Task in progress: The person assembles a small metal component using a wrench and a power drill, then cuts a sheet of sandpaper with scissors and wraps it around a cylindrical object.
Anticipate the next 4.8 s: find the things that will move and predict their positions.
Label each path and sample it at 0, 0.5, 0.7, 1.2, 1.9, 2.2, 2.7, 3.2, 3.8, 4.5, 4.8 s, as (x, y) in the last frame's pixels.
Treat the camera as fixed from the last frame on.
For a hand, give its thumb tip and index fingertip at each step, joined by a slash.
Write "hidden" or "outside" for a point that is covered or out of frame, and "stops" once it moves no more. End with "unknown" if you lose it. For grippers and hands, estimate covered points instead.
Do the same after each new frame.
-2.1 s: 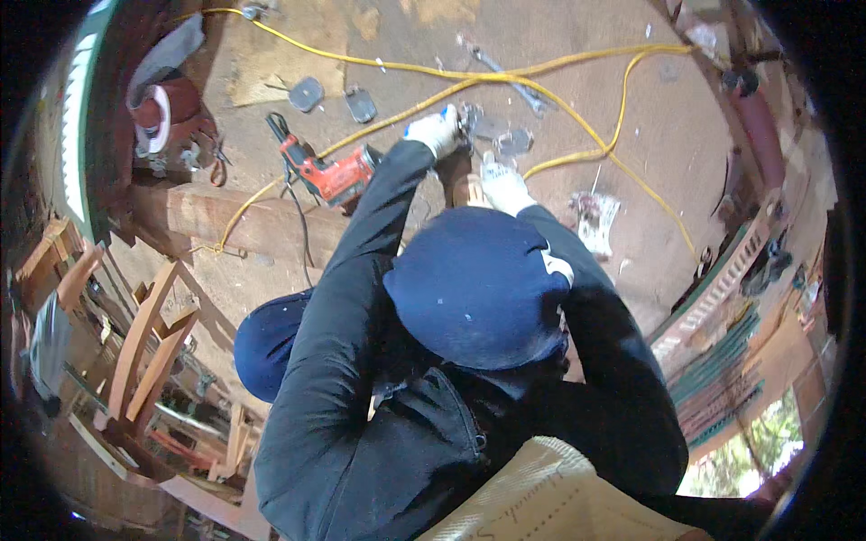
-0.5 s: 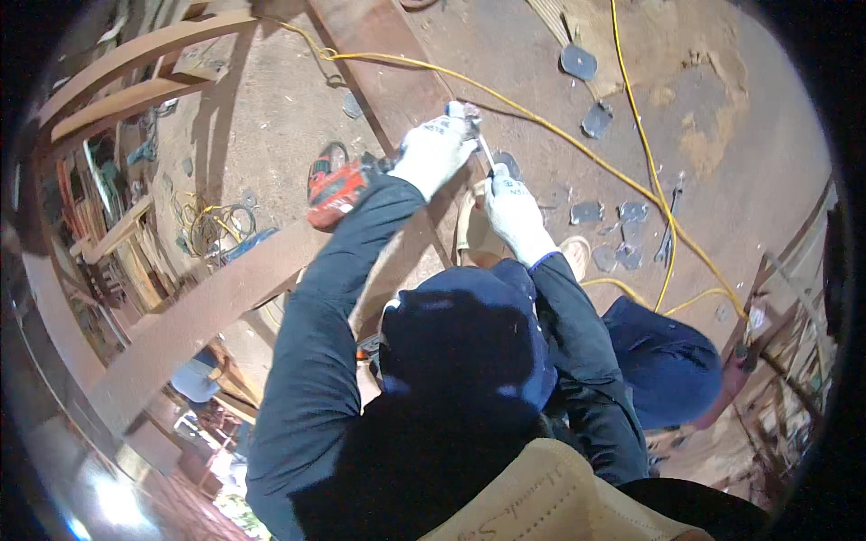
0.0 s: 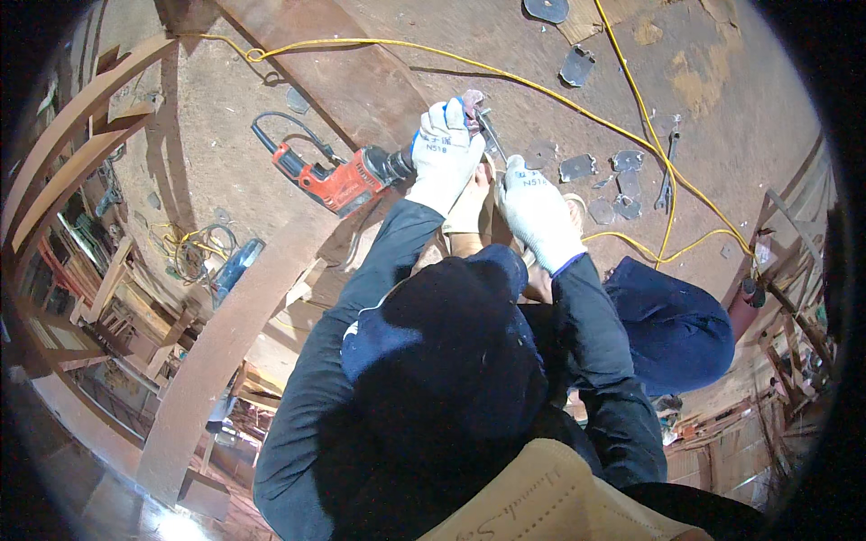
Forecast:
red power drill: (352, 181) (346, 184) (330, 187) (281, 164) (307, 170) (297, 166) (311, 171) (318, 163) (315, 161) stops
silver wrench: (495, 141) (488, 141) (491, 135) (413, 132) (434, 147) (437, 143) (435, 135) (444, 142) (441, 127) (449, 141) (450, 148)
sandpaper flap attachment: (471, 110) (457, 114) (455, 111) (376, 109) (408, 116) (397, 121) (422, 107) (435, 109) (433, 104) (444, 115) (438, 112)
left hand: (480, 139)/(453, 102) (460, 138)/(437, 108) (424, 159)/(387, 128) (351, 160)/(328, 138) (373, 156)/(357, 131) (341, 174)/(331, 159) (403, 90)/(391, 86) (421, 90)/(411, 90) (408, 78)/(401, 71) (423, 81)/(411, 69) (436, 87)/(426, 78)
right hand: (506, 181)/(513, 175) (493, 174)/(502, 168) (493, 167)/(503, 162) (430, 159)/(435, 156) (436, 199)/(442, 172) (446, 194)/(451, 172) (434, 174)/(446, 163) (445, 177)/(456, 165) (440, 171)/(451, 160) (438, 172)/(459, 162) (455, 179)/(467, 156)

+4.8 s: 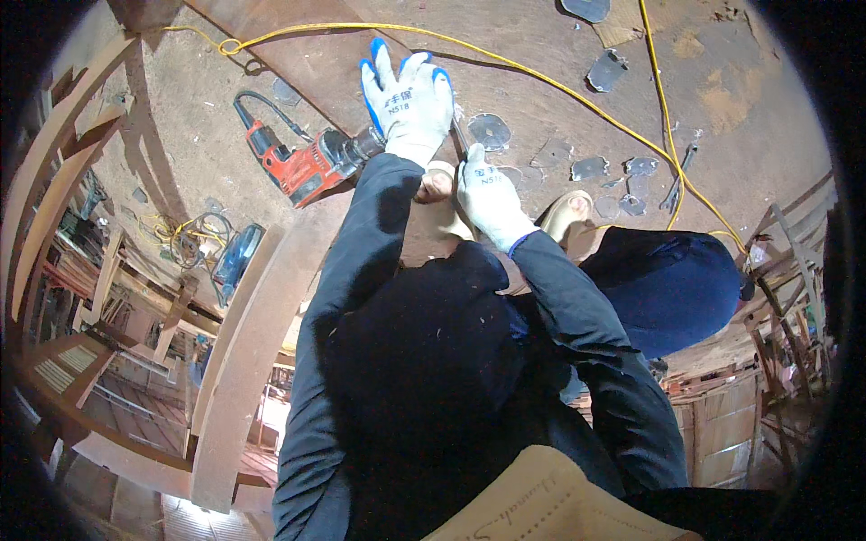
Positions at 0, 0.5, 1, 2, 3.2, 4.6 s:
silver wrench: (459, 141) (478, 133) (466, 127) (468, 130) (473, 137) (464, 147)
sandpaper flap attachment: (450, 109) (441, 103) (431, 96) (427, 98) (435, 102) (424, 99)
left hand: (447, 78)/(435, 64) (454, 77)/(442, 64) (420, 135)/(392, 109) (414, 116)/(395, 94) (411, 99)/(376, 61) (421, 118)/(408, 106)
right hand: (464, 174)/(477, 149) (482, 163)/(493, 138) (471, 166)/(484, 137) (470, 166)/(482, 142) (470, 179)/(487, 145) (471, 190)/(479, 175)

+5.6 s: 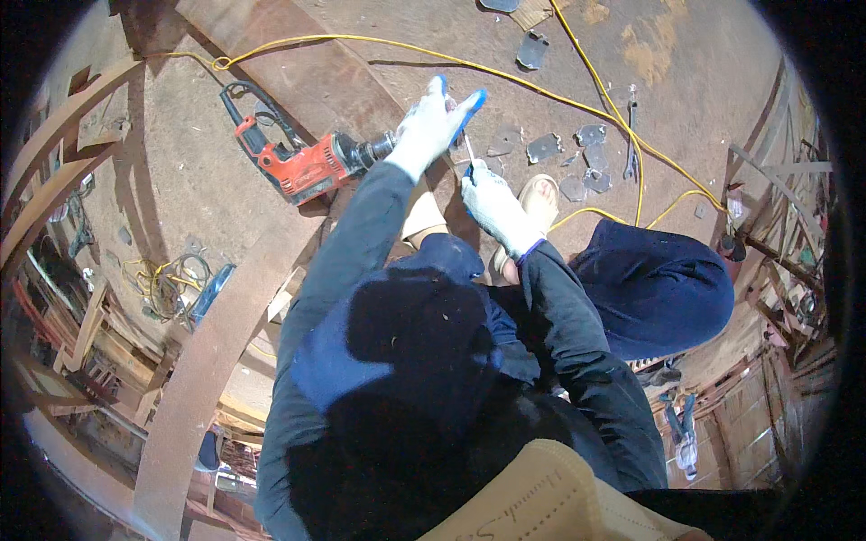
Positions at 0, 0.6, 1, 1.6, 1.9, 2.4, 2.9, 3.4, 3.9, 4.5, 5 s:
red power drill: (315, 166) (293, 171) (282, 169) (289, 172) (283, 174) (282, 172) (285, 177) (262, 175) (259, 171) (276, 177) (282, 175)
silver wrench: (470, 149) (425, 186) (423, 178) (415, 182) (416, 175) (421, 169) (399, 143) (393, 125) (395, 132) (392, 142) (407, 150)
sandpaper flap attachment: (455, 124) (408, 160) (400, 151) (402, 148) (395, 147) (395, 144) (386, 117) (388, 105) (385, 108) (385, 107) hidden
left hand: (474, 108)/(433, 86) (418, 120)/(416, 137) (416, 112)/(412, 139) (387, 103)/(388, 117) (396, 107)/(390, 113) (391, 109)/(390, 109) (394, 156)/(354, 97) (394, 119)/(377, 108) (387, 125)/(376, 107) (371, 77)/(358, 87) (385, 89)/(377, 96)
right hand: (464, 182)/(468, 174) (424, 228)/(428, 212) (434, 201)/(440, 180) (416, 216)/(426, 203) (423, 204)/(430, 187) (433, 185)/(436, 172) (408, 177)/(416, 165) (398, 168)/(400, 159) (402, 166)/(408, 159) (400, 166)/(410, 155) (411, 171)/(424, 162)

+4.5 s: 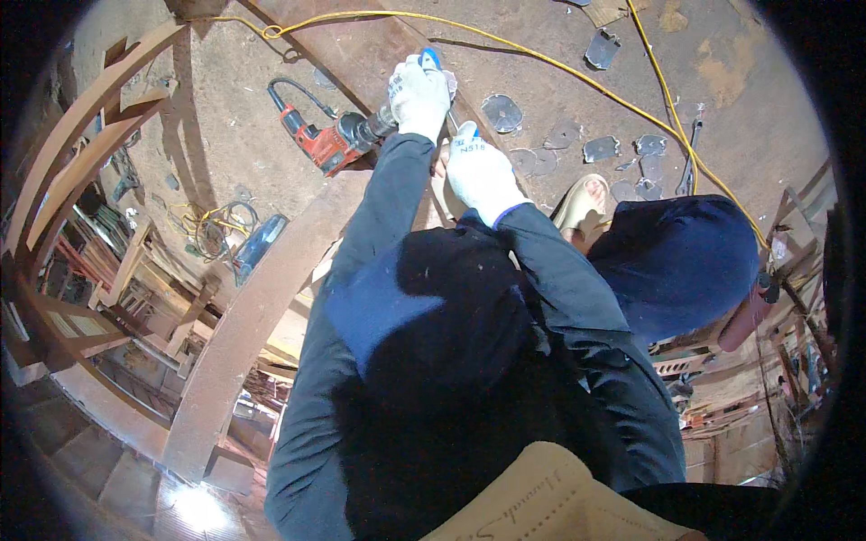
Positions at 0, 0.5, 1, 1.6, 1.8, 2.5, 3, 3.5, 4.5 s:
silver wrench: (452, 123) (466, 130) (475, 129) (480, 136) (483, 143) (491, 147) (496, 138) (478, 129) (469, 119)
sandpaper flap attachment: (448, 87) hidden hidden hidden hidden hidden hidden (458, 109) (460, 97)
left hand: (435, 56)/(421, 63) (449, 67)/(441, 71) (462, 66)/(455, 75) (490, 86)/(465, 106) (493, 89)/(467, 111) (502, 107)/(475, 114) (506, 103)/(482, 109) (433, 113)/(445, 108) (436, 70)/(451, 80)
right hand: (457, 149)/(468, 138) (468, 152)/(482, 143) (473, 152)/(491, 151) (470, 157)/(487, 159) (474, 163)/(493, 163) (487, 165)/(497, 154) (488, 150)/(499, 144) (472, 151)/(487, 154) (466, 146)/(478, 142)

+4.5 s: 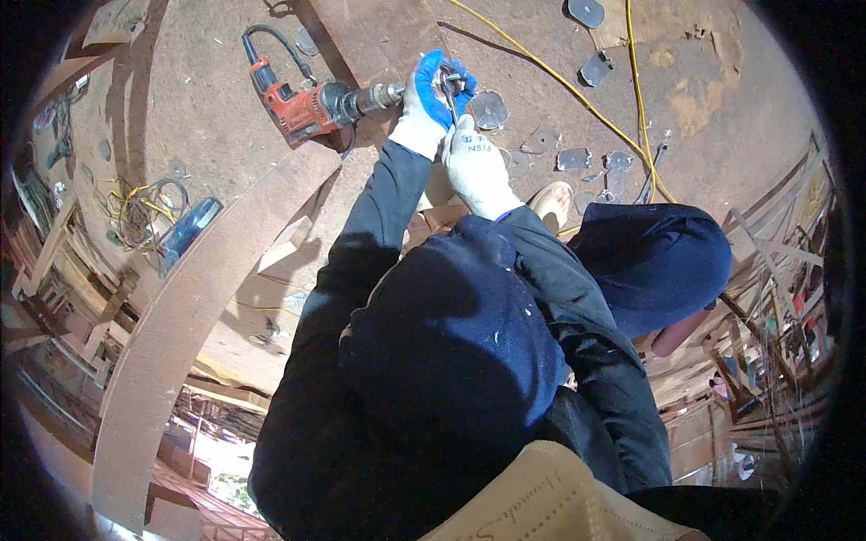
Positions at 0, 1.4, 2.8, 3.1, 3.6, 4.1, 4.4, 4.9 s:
red power drill: (310, 112) (330, 110) (322, 110) (322, 112) (313, 98) (460, 70) (622, 83) (625, 95)
silver wrench: (453, 108) (483, 92) (500, 53) (575, 99) (624, 63) (721, 2) (782, 108) (710, 180)
sandpaper flap attachment: (449, 84) (451, 97) (442, 115) (450, 123) (403, 81) outside (676, 142) (673, 114)
left hand: (431, 53)/(444, 65) (425, 67)/(442, 68) (423, 130)/(390, 111) (464, 141)/(459, 88) (427, 107)/(394, 53) unknown
right hand: (446, 135)/(458, 133) (500, 94)/(500, 85) (513, 52)/(520, 33) (555, 117)/(566, 92) (545, 118)/(560, 104) (741, 73)/(712, 5) (769, 174)/(767, 129) (693, 218)/(716, 195)

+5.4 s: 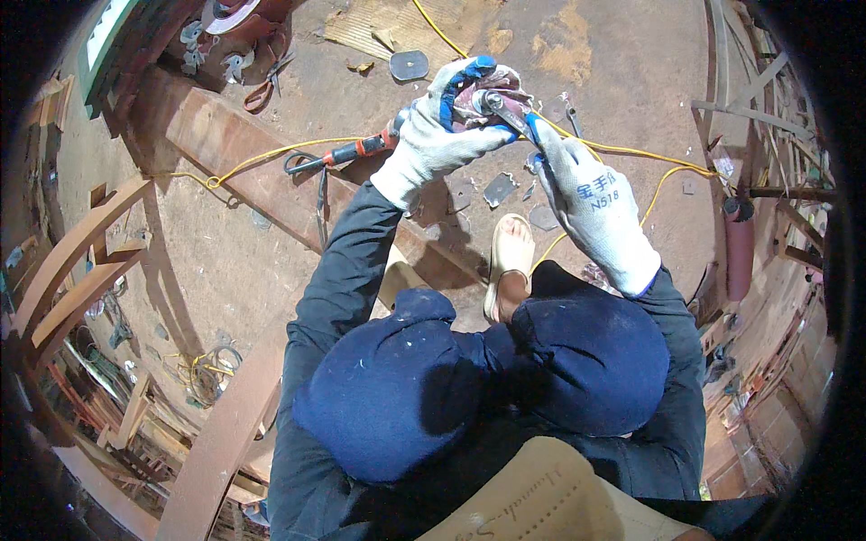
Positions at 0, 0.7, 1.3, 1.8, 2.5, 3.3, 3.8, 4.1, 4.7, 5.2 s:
red power drill: (387, 138) (385, 138) (364, 153) (382, 133) (390, 130) (372, 144) (357, 144) (357, 142) (375, 134) (353, 135)
silver wrench: (520, 124) (536, 125) (480, 86) (406, 47) (485, 52) (481, 88) (478, 114) (527, 122) (528, 111) (529, 100)
sandpaper flap attachment: (491, 99) (489, 101) (484, 133) (490, 84) (505, 96) (469, 136) (478, 72) (472, 78) (478, 102) (479, 62)
left hand: (506, 144)/(485, 68) (485, 91)/(477, 61) (454, 134)/(456, 101) (482, 121)/(470, 56) (519, 134)/(508, 83) (462, 126)/(447, 99) (485, 106)/(468, 44) (491, 114)/(471, 50) (497, 122)/(489, 79) (483, 88)/(473, 36)
right hand: (545, 168)/(541, 123) (576, 149)/(563, 151) (314, 50)/(317, 29) (451, 154)/(448, 114) outside outside/(349, 19) (479, 235)/(460, 228) (573, 168)/(560, 145) (317, 14)/(324, 4) (592, 168)/(581, 148)

